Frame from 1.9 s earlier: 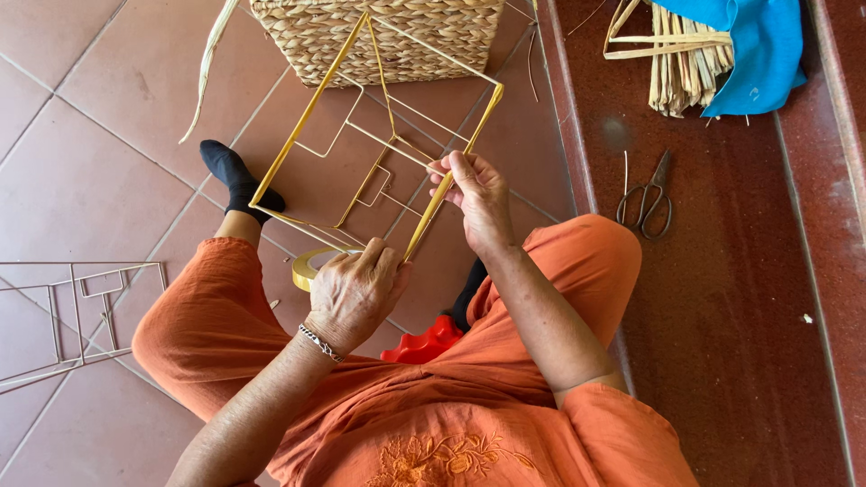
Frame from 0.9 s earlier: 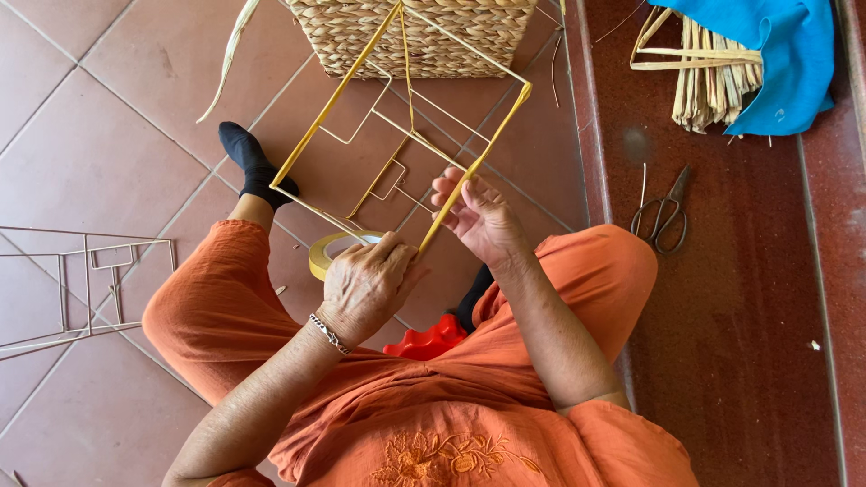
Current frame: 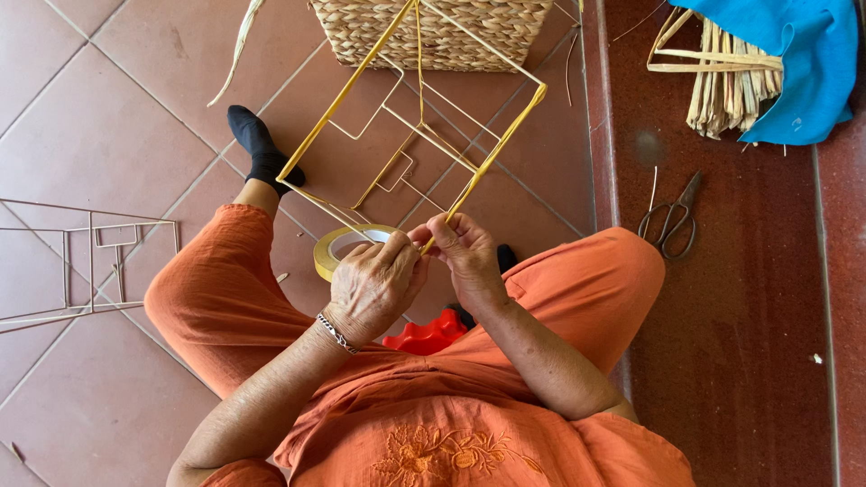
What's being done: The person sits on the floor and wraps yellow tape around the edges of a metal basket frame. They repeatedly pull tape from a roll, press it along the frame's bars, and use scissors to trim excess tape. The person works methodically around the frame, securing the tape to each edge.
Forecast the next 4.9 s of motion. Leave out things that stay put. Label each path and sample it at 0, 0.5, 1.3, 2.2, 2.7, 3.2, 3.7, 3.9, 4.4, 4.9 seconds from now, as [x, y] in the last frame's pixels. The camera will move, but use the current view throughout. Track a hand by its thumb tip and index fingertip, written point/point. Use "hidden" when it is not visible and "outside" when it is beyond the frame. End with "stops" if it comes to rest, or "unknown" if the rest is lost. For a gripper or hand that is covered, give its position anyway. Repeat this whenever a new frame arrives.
metal wire basket frame: [413, 131] [416, 131] [426, 138] [433, 102] [381, 107] [410, 133] [419, 131] [433, 130] [444, 125] [445, 126]
roll of yellow tape: [352, 252] [359, 255] [404, 286] [400, 259] [469, 187] [482, 188] [377, 209] [336, 214] [291, 214] [307, 236]
left hand: [424, 259]/[413, 256] [427, 265]/[418, 260] [400, 307]/[393, 284] [390, 285]/[398, 275] [435, 193]/[462, 185] [464, 180]/[473, 187] [371, 192]/[378, 203] [315, 195]/[326, 210] [316, 201]/[286, 206] [322, 198]/[294, 181]
right hand: [441, 222]/[427, 228] [434, 237]/[421, 246] [449, 220]/[448, 240] [414, 200]/[427, 208] [551, 123]/[545, 130] [543, 158]/[542, 162] [549, 160]/[552, 155] [559, 156]/[563, 148] [571, 148]/[576, 143] [571, 148]/[577, 142]

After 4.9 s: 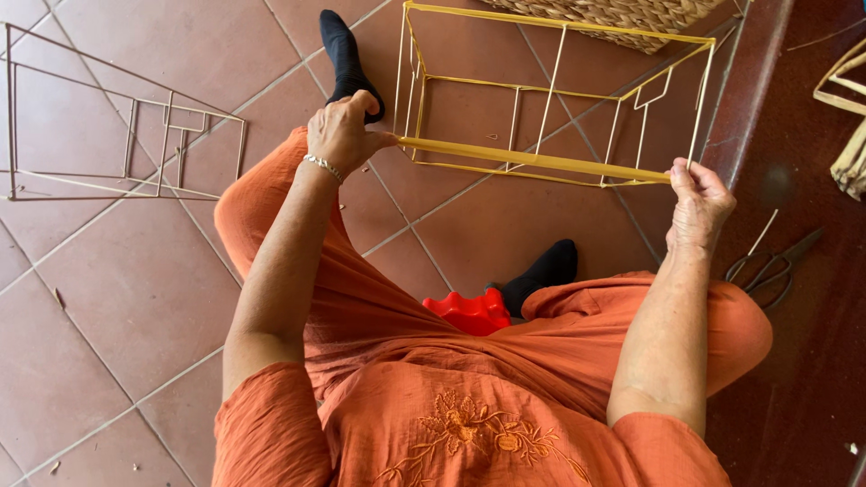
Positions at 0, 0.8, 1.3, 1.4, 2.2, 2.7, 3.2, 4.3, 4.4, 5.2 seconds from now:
metal wire basket frame: [548, 97] [525, 123] [524, 119] [523, 119] [522, 116] [521, 114] [520, 119] [524, 119] [523, 119] [532, 110]
roll of yellow tape: [370, 176] [386, 218] [394, 222] [395, 220] [389, 221] [382, 221] [380, 221] [385, 226] stops
left hand: [395, 140]/[372, 113] [445, 237]/[439, 241] [450, 247]/[446, 249] [451, 246]/[447, 247] [450, 242]/[444, 240] [444, 235]/[434, 234] [440, 243]/[430, 242] [448, 245]/[442, 243] [450, 242]/[440, 242] [454, 232]/[450, 230]
right hand: [674, 160]/[682, 154] [649, 131]/[651, 135] [626, 118]/[625, 119] [615, 128]/[616, 122] [564, 160]/[574, 153] [568, 154]/[572, 149] [605, 132]/[601, 131] [649, 110]/[628, 122] [638, 115]/[618, 128] [557, 163]/[570, 163]

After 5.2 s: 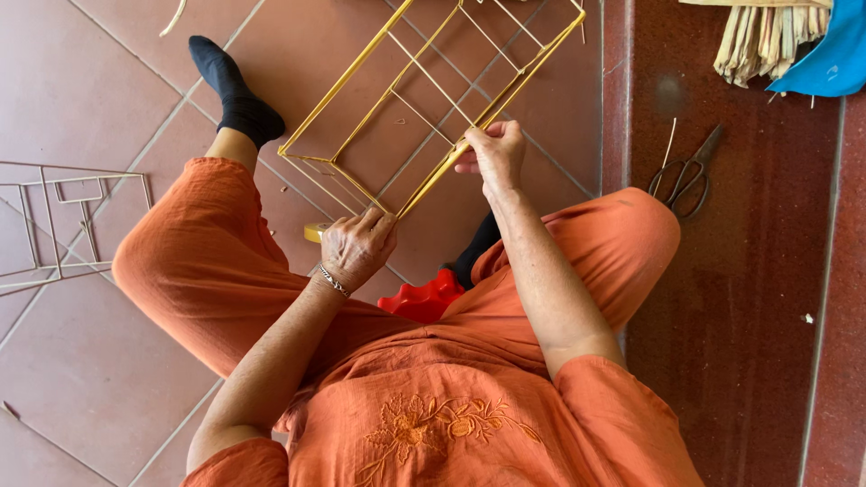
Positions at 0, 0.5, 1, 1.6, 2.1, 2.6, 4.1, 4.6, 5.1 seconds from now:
metal wire basket frame: [430, 84] [430, 83] [435, 83] [439, 97] [452, 91] [434, 75] [401, 61] [412, 56] [404, 59]
roll of yellow tape: [322, 233] [324, 232] [328, 231] [381, 251] [401, 246] [392, 239] [295, 182] [269, 193] [228, 187]
left hand: [392, 224]/[388, 223] [395, 224]/[385, 230] [398, 224]/[387, 229] [393, 263]/[365, 215] [396, 231]/[397, 234] [395, 229]/[381, 255] [280, 156]/[285, 167] [308, 171]/[263, 181] [302, 168]/[313, 157]
right hand: [473, 129]/[485, 126] [475, 122]/[479, 130] [416, 190]/[432, 167] [409, 202]/[424, 174] [418, 206]/[441, 210] [382, 211]/[393, 214] [530, 93]/[541, 82] [546, 89]/[554, 82] [534, 84]/[553, 77]

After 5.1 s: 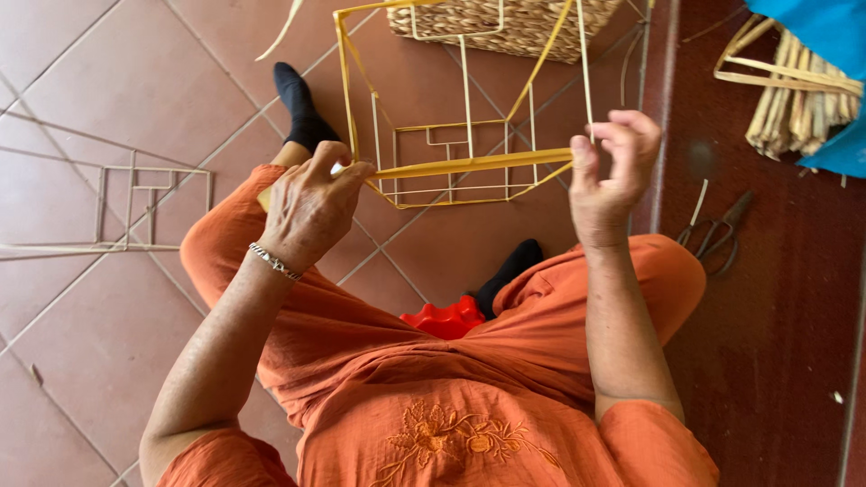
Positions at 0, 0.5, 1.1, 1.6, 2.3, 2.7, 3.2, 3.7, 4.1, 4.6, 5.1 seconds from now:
metal wire basket frame: [463, 97] [455, 97] [474, 97] [480, 106] [463, 107] [453, 106] [480, 116] [494, 109] stops
roll of yellow tape: [291, 187] [287, 175] [342, 198] [368, 213] [380, 211] [348, 208] [407, 215] [409, 216] [408, 232] [415, 230] [410, 259]
black metal scissors: [717, 235] [717, 235] [717, 235] [717, 235] [717, 235] [693, 234] [734, 250] [805, 245] [527, 305] [491, 282] [588, 288]
left hand: [357, 180]/[369, 171] [365, 186]/[355, 186] [426, 206]/[419, 200] [443, 218]/[433, 218] [416, 224]/[404, 220] [390, 209]/[388, 220] [408, 228]/[387, 190] [433, 222]/[419, 213] [431, 233]/[425, 223] [434, 237]/[428, 234] [431, 262]/[424, 256]
right hand: [575, 132]/[593, 127] [502, 153]/[502, 149] [601, 85]/[613, 99] [507, 160]/[500, 174] [578, 185]/[575, 184] [674, 239]/[699, 240] [720, 240]/[745, 231] [846, 250]/[822, 221] [534, 325]/[496, 278] [478, 295]/[470, 251] [569, 280]/[567, 241]

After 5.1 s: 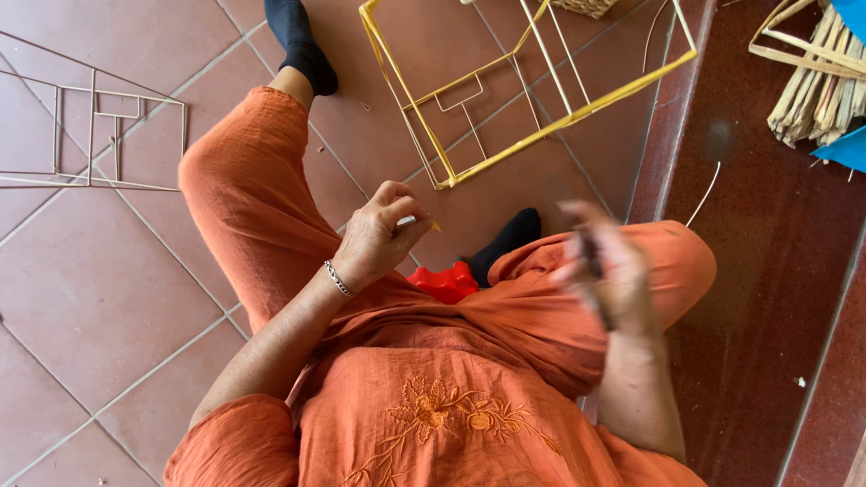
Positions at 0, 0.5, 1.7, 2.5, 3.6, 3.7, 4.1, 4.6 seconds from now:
metal wire basket frame: [517, 65] [502, 67] [448, 58] [444, 80] [417, 55] [416, 55] [419, 56] [430, 66]
roll of yellow tape: [406, 222] [423, 190] hidden [447, 226] [481, 195] [481, 195] [487, 208] [414, 226]
black metal scissors: [593, 268] [715, 254] [717, 270] stops
left hand: [429, 227]/[421, 220] [440, 203]/[436, 195] [331, 59]/[320, 56] [450, 230]/[456, 217] [470, 226]/[471, 170] [468, 225]/[470, 171] [470, 245]/[475, 190] [423, 246]/[413, 213]
right hand: [573, 258]/[574, 216] [696, 258]/[739, 249] [452, 213]/[465, 204] [478, 230]/[479, 213] [550, 141]/[554, 142] [549, 141]/[555, 142] [556, 136]/[568, 135] [554, 136]/[577, 137]

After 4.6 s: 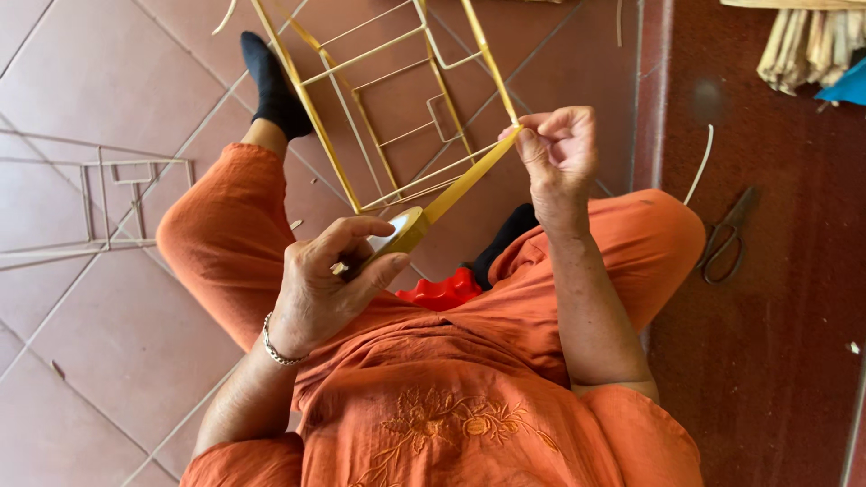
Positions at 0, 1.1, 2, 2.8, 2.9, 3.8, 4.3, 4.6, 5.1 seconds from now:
metal wire basket frame: [390, 84] [399, 81] [384, 54] [368, 37] [368, 38] [433, 78] [444, 66] stops
roll of yellow tape: [388, 242] [342, 208] hidden [349, 181] [353, 186] [366, 192] [374, 193] [378, 194] [383, 191]
black metal scissors: [725, 237] [725, 237] [725, 237] [725, 237] [725, 237] [707, 223] [438, 272] [419, 259] [423, 257]
left hand: [400, 260]/[385, 229] [375, 216]/[370, 207] [378, 206]/[371, 198] [355, 189]/[344, 183] [357, 190]/[349, 185] [384, 194]/[383, 179] [396, 190]/[385, 182] [398, 193]/[391, 186] [397, 191]/[396, 187]
right hand: [524, 129]/[547, 125] [521, 143]/[509, 140] [505, 131]/[517, 144] [643, 181]/[645, 175] [676, 210]/[686, 206] [737, 223]/[705, 212] [471, 292]/[440, 233] [441, 281]/[434, 216] [441, 277]/[440, 210]

